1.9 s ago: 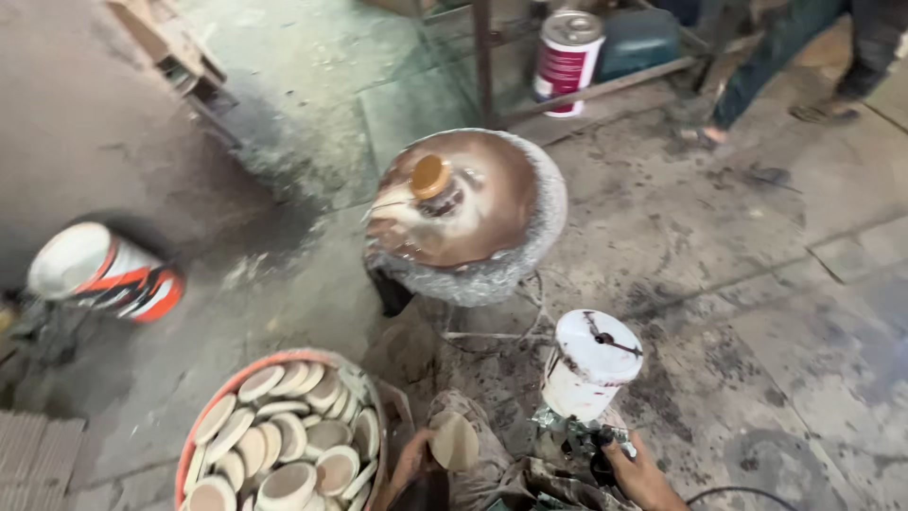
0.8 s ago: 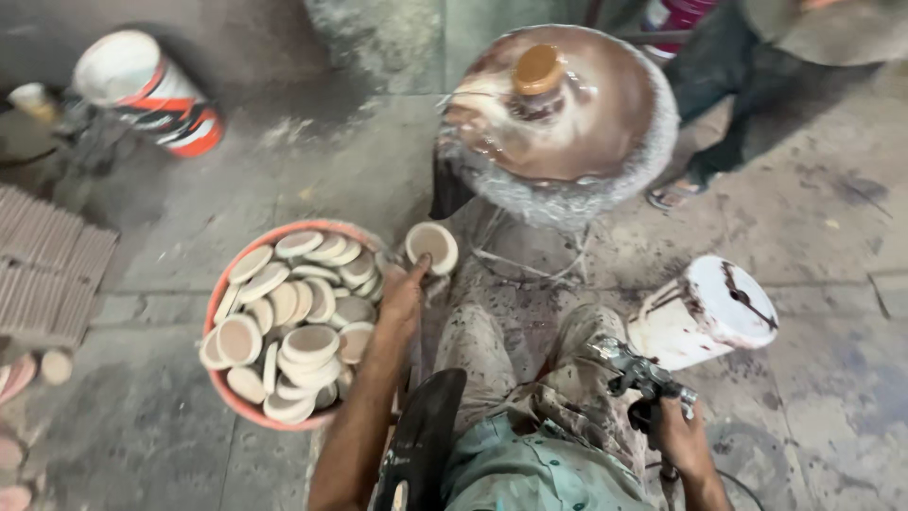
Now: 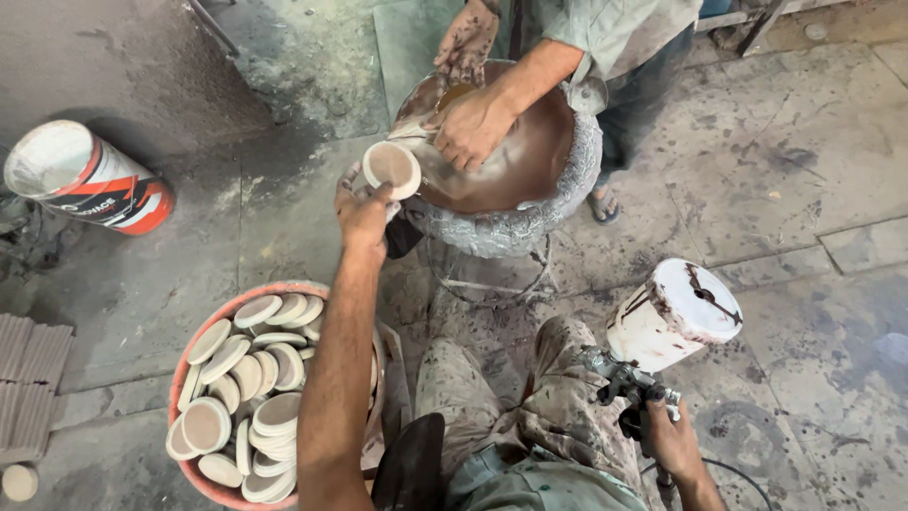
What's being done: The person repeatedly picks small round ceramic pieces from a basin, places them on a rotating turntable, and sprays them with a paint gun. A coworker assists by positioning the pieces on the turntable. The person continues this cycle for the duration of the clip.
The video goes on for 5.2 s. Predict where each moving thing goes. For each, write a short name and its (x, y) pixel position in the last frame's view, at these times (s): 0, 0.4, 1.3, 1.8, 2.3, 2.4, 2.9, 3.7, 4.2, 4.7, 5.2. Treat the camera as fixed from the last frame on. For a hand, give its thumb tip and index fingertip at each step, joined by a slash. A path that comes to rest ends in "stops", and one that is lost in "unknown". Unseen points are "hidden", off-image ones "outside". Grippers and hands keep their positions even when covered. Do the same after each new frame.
paint spray gun with white cup: (650, 341) (658, 341) (769, 258) (769, 228) (769, 280) (772, 283) (796, 258) (750, 132) (717, 63) (687, 39) (654, 226)
round paint-coated turntable: (499, 159) (499, 159) (494, 156) (489, 157) (489, 172) (490, 172) (499, 165) (475, 151) (472, 150) (463, 152) (440, 179)
small round ceramic disc: (392, 169) (420, 132) (471, 82) stops
small round ceramic disc: (328, 403) (328, 403) (328, 403) (328, 403) (328, 403) (328, 403) (328, 403) (328, 403) (328, 403) (328, 403) (315, 374)
left hand: (390, 186)/(363, 165) (419, 142)/(396, 127) (465, 258)/(433, 223) (518, 295)/(495, 253) (443, 251)/(435, 226) (429, 246)/(414, 215) (529, 316)/(517, 255) (457, 263)/(445, 219) (500, 279)/(491, 234) (492, 299)/(487, 253) (346, 407)/(344, 381)
right hand: (654, 395)/(652, 401) (662, 395)/(653, 403) (761, 322)/(731, 321) (769, 289)/(748, 303) (773, 332)/(747, 347) (774, 339)/(745, 351) (786, 315)/(744, 323) (742, 199)/(702, 224) (736, 123)/(690, 161) (709, 94)/(691, 132) (670, 240)/(659, 260)

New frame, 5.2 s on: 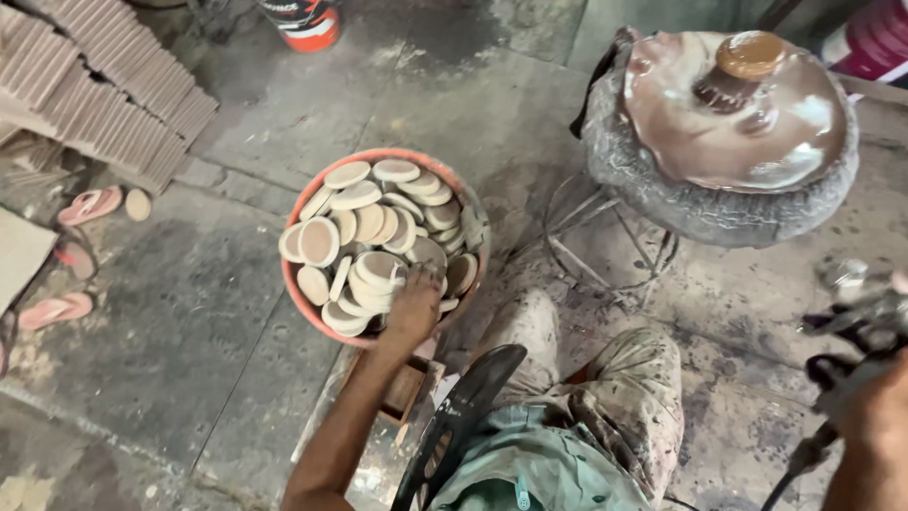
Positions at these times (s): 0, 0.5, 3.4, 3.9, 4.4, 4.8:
paint spray gun with white cup: (868, 312) (808, 371) hidden (752, 366) (722, 368) (743, 357)
small round ceramic disc: (426, 258) (444, 272) (614, 236) (632, 242) (403, 222) (429, 221)
left hand: (433, 301)/(441, 278) (444, 274)/(437, 267) (608, 255)/(577, 214) (616, 262)/(596, 230) (407, 255)/(373, 211) (426, 242)/(405, 208)
right hand: (881, 336)/(844, 348) (783, 418)/(753, 435) unknown

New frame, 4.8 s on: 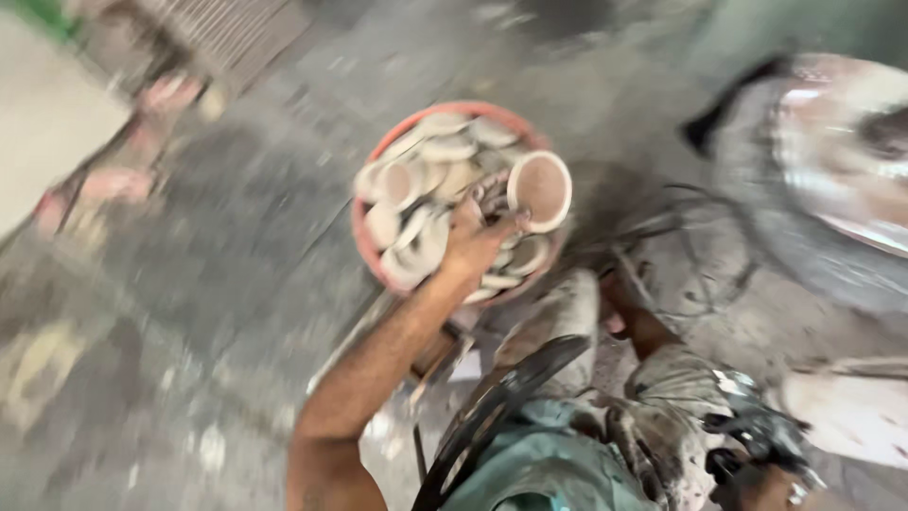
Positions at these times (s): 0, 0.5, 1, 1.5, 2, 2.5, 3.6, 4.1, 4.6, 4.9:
paint spray gun with white cup: (802, 419) (824, 505) (853, 506) outside outside outside outside outside outside outside
round paint-coated turntable: (830, 177) (830, 177) (830, 177) (842, 183) (855, 187) (862, 200) (876, 194) (869, 182) (873, 183) (883, 186)
small round ceramic disc: (539, 192) (873, 143) outside outside stops
left hand: (526, 212)/(512, 172) (845, 149)/(836, 112) outside (748, 155)/(734, 123) (757, 260)/(744, 220) (780, 324)/(797, 310) (740, 267)/(793, 219) (744, 307)/(804, 262) (744, 320)/(795, 274) (601, 253)/(618, 214)
right hand: (759, 439)/(739, 454) outside outside outside outside outside outside outside outside outside

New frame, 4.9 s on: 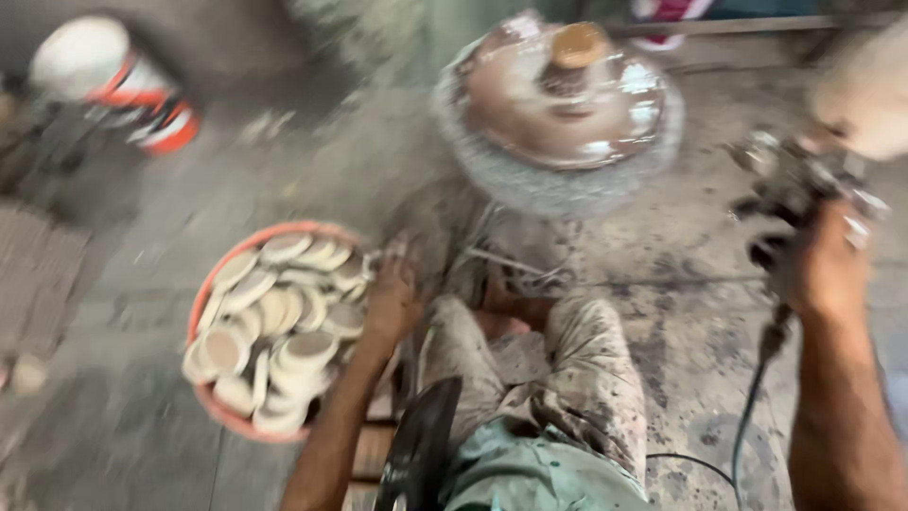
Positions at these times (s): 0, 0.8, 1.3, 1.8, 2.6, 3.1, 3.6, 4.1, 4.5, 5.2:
paint spray gun with white cup: (837, 135) (752, 306) (744, 309) (761, 321) (775, 322) (852, 260) (860, 164) (785, 238) (840, 282) (841, 223)
round paint-coated turntable: (560, 116) (560, 116) (560, 116) (560, 116) (560, 116) (556, 114) (553, 118) (554, 131) (556, 141) (576, 118)
small round ceramic disc: hidden hidden (284, 299) (412, 145) (535, 53) (578, 49) stops
left hand: (426, 286)/(414, 248) (277, 304)/(263, 279) (290, 295)/(270, 290) (419, 164)/(387, 121) (546, 62)/(523, 37) (473, 101)/(442, 93) (476, 173)/(448, 155) (564, 284)/(561, 241) (486, 209)/(468, 170) (523, 245)/(518, 186)
right hand: (831, 200)/(802, 224) (751, 356)/(738, 364) (740, 358)/(724, 366) (752, 369)/(731, 369) (761, 374)/(725, 389) (831, 317)/(788, 320) (849, 225)/(793, 244) (782, 300)/(752, 306) (830, 339)/(775, 341) (822, 275)/(782, 294)

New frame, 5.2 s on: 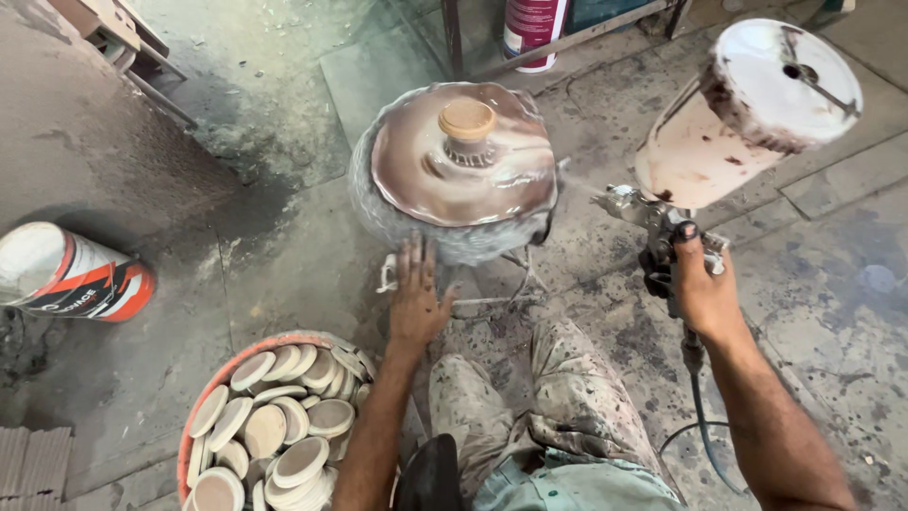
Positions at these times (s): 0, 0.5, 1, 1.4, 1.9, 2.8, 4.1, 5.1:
paint spray gun with white cup: (681, 182) (663, 106) (632, 77) (638, 181) (665, 280) (660, 262) (684, 292) (673, 279)
small round ceramic disc: hidden hidden hidden hidden hidden hidden (331, 194) (387, 113)
left hand: (457, 289)/(431, 242) (486, 294)/(470, 249) (452, 381)/(425, 343) outside/(552, 479) unknown
right hand: (686, 228)/(670, 253) (673, 158)/(646, 189) (652, 134)/(645, 173) (623, 237)/(616, 235) (677, 287)/(681, 283) (634, 327)/(636, 326) (657, 357)/(660, 357) (657, 340)/(663, 342)

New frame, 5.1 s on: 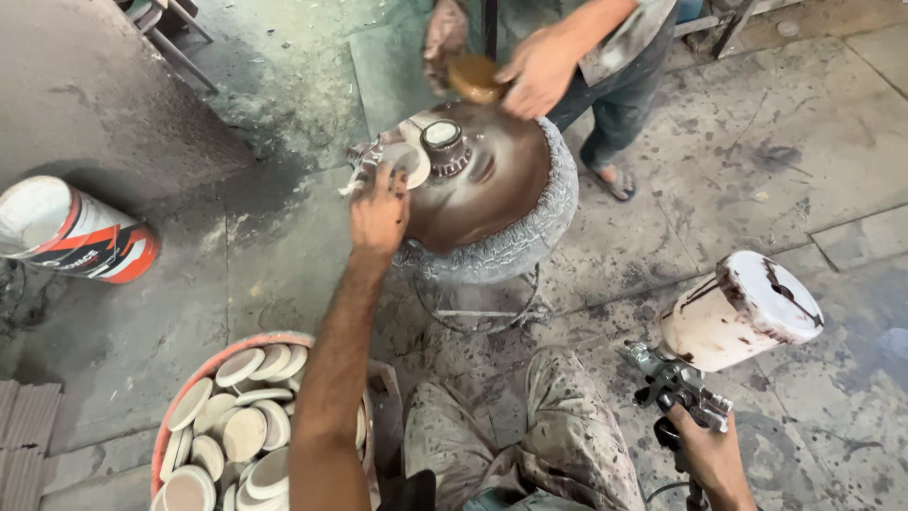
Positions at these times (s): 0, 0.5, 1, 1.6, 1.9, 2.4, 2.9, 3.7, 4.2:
paint spray gun with white cup: (695, 341) (700, 335) (740, 226) (705, 233) (692, 281) (776, 299) (746, 241) (709, 151) (706, 195)
round paint-coated turntable: (471, 192) (471, 192) (467, 187) (461, 205) (460, 215) (469, 206) (473, 194) stops
small round ceramic disc: (403, 165) (443, 125) (457, 177) stops
left hand: (406, 195)/(400, 172) (433, 155)/(430, 140) (380, 232)/(364, 219) (480, 324)/(464, 292) (498, 338)/(495, 310) (423, 310)/(401, 273) (450, 312)/(434, 269) (492, 332)/(482, 283) (347, 426)/(333, 402)
right hand: (668, 405)/(674, 407) (679, 394)/(679, 396) (753, 302)/(732, 322) (718, 297)/(687, 311) (707, 336)/(683, 351) (779, 371)/(714, 354) (742, 304)/(705, 320) (724, 206)/(687, 228) (713, 255)/(693, 257)

